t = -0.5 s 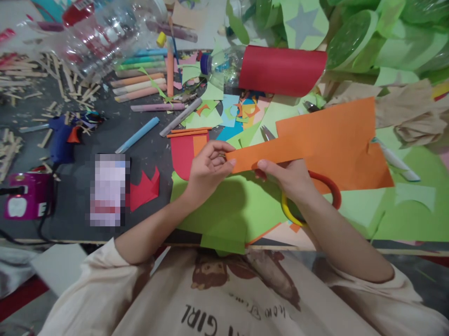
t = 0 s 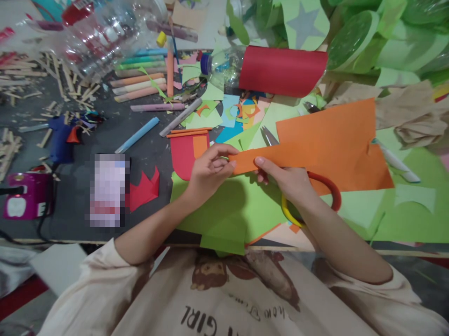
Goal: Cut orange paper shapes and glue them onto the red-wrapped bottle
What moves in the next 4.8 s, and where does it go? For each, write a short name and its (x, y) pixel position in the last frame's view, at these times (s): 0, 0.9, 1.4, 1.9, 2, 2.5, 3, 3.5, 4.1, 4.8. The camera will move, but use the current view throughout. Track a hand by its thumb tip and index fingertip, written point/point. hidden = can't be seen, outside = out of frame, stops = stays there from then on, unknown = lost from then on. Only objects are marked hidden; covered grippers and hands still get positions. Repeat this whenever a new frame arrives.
orange paper strip: (272, 157) (274, 163) (273, 163) (276, 161) (276, 161) (278, 162) (276, 152) (266, 154) (259, 137) (226, 135)
left hand: (235, 165)/(233, 157) (241, 167)/(234, 156) (241, 166)/(234, 155) (245, 166)/(238, 168) (245, 165)/(239, 167) (243, 167)/(242, 161) (248, 178)/(241, 132) (245, 173)/(239, 189) (247, 176)/(251, 166) (233, 159)/(233, 141)
right hand: (252, 157)/(257, 176) (244, 162)/(259, 183) (243, 163)/(260, 184) (248, 160)/(260, 181) (248, 160)/(259, 181) (248, 160)/(258, 182) (259, 152)/(259, 170) (263, 146)/(278, 177) (278, 139)/(270, 151) (296, 186)/(295, 174)

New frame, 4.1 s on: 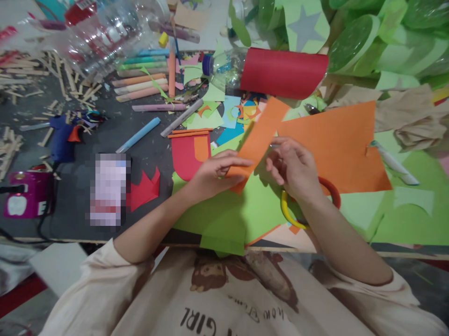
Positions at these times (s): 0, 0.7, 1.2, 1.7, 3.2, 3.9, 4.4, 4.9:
orange paper strip: (260, 138) (227, 136) (231, 135) (235, 132) (250, 134) (249, 135) (245, 137) (233, 128)
red and yellow scissors: (298, 184) (292, 180) (291, 180) hidden (296, 182) (297, 182) (299, 183) (320, 176)
left hand: (248, 177)/(251, 167) (233, 159)/(233, 142) (232, 162)/(236, 145) (235, 165)/(240, 145) (245, 175)/(251, 157) (245, 173)/(249, 154) (243, 171)/(248, 153) (233, 160)/(239, 146)
right hand: (279, 140)/(270, 152) (296, 188)/(295, 175) (289, 192)/(293, 175) unknown

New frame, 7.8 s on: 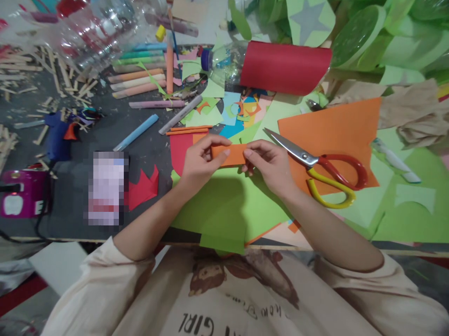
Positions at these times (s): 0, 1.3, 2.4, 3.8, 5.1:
orange paper strip: (232, 155) (239, 148) (235, 132) (226, 146) (215, 155)
red-wrapped plastic bottle: (267, 66) (267, 66) (267, 66) (286, 149) (288, 159)
left hand: (231, 151)/(229, 147) (228, 145)/(221, 134) (226, 143)/(221, 145) (224, 147)/(219, 132) (227, 165)/(229, 143)
right hand: (239, 150)/(243, 156) (253, 142)/(258, 151) (271, 100)/(266, 84) (291, 163)/(297, 133) (294, 172)/(301, 143)

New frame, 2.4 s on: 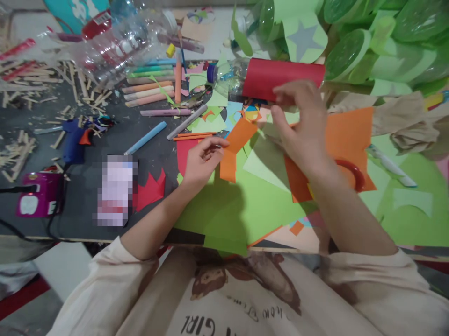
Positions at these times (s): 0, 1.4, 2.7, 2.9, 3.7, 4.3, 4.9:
orange paper strip: (239, 138) (231, 150) (220, 158) (220, 159) (224, 167) (225, 169) (226, 170)
red-wrapped plastic bottle: (269, 79) (286, 153) (288, 163) (288, 163) (281, 163) (282, 167) (285, 170)
left hand: (231, 148)/(226, 149) (229, 151)/(224, 138) (231, 168)/(233, 148) (232, 167)/(233, 148) (234, 173)/(234, 151) (237, 178)/(239, 151) (241, 180)/(241, 154)
right hand: (272, 109)/(267, 95) (292, 167)/(297, 139) (295, 176)/(300, 148) (297, 177)/(299, 148) (290, 176)/(288, 152) (286, 177)/(282, 155) (269, 180)/(266, 149)

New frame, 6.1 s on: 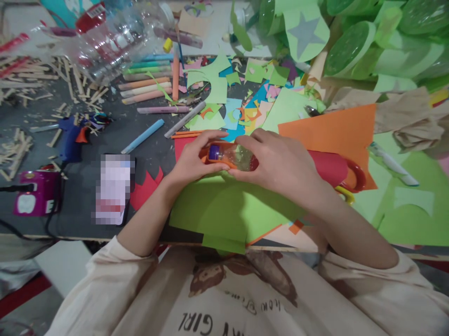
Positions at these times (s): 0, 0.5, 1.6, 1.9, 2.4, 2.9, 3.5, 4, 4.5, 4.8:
orange paper strip: (220, 162) (223, 153) (220, 161) (221, 162) (225, 157) (227, 154) (227, 150) (214, 171) (220, 153) (218, 160)
red-wrapped plastic bottle: (279, 161) (282, 158) (280, 164) (280, 164) (283, 159) (284, 159) (285, 156) (268, 172) (269, 174) (276, 169)
left hand: (230, 172)/(228, 138) (219, 135)/(212, 140) (218, 141)/(208, 145) (219, 141)/(208, 146) (220, 140)/(210, 144) (218, 141)/(211, 143) (217, 142)/(215, 131) (200, 128)/(223, 133) (215, 142)/(220, 133) (219, 143)/(222, 132)
right hand: (231, 165)/(238, 147) (232, 156)/(244, 140) (235, 162)/(238, 143) (234, 162)/(238, 145) (232, 158)/(245, 141) (233, 156)/(247, 138) (234, 153)/(247, 135) (229, 172)/(227, 154) (229, 174)/(226, 155) (234, 167)/(233, 151)

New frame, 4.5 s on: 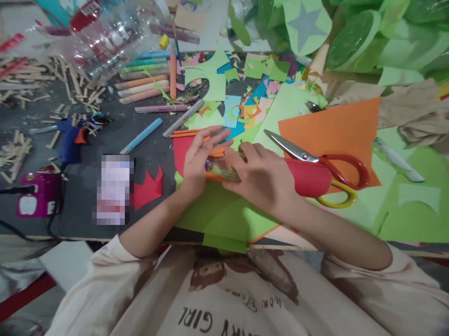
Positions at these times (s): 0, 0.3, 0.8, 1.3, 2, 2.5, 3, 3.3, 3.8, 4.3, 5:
orange paper strip: (217, 152) (215, 160) (221, 138) (234, 152) (235, 153) (235, 156) (239, 161) stops
red-wrapped plastic bottle: (269, 173) (277, 167) (304, 146) (310, 77) (315, 73) (300, 72) (293, 78) (288, 82) stops
black pen: (314, 107) (314, 107) (314, 107) (316, 107) (319, 107) (337, 77) (310, 115) (293, 141) (299, 146) (285, 158) (285, 158)
large orange paper sheet: (332, 143) (332, 143) (332, 143) (332, 143) (332, 143) (325, 150) (331, 146) (334, 142) stops
left hand: (214, 141)/(219, 132) (217, 142)/(221, 131) (219, 141)/(208, 134) (227, 158)/(237, 150) (227, 162)/(235, 145) (229, 165)/(236, 146) (234, 169)/(237, 148) (235, 170)/(237, 149) (238, 176)/(239, 151) stops
right hand: (229, 173)/(226, 154) (234, 165)/(233, 150) (248, 146)/(266, 116) (276, 77)/(265, 61) (313, 113)/(317, 113) (329, 83)/(323, 71) unknown

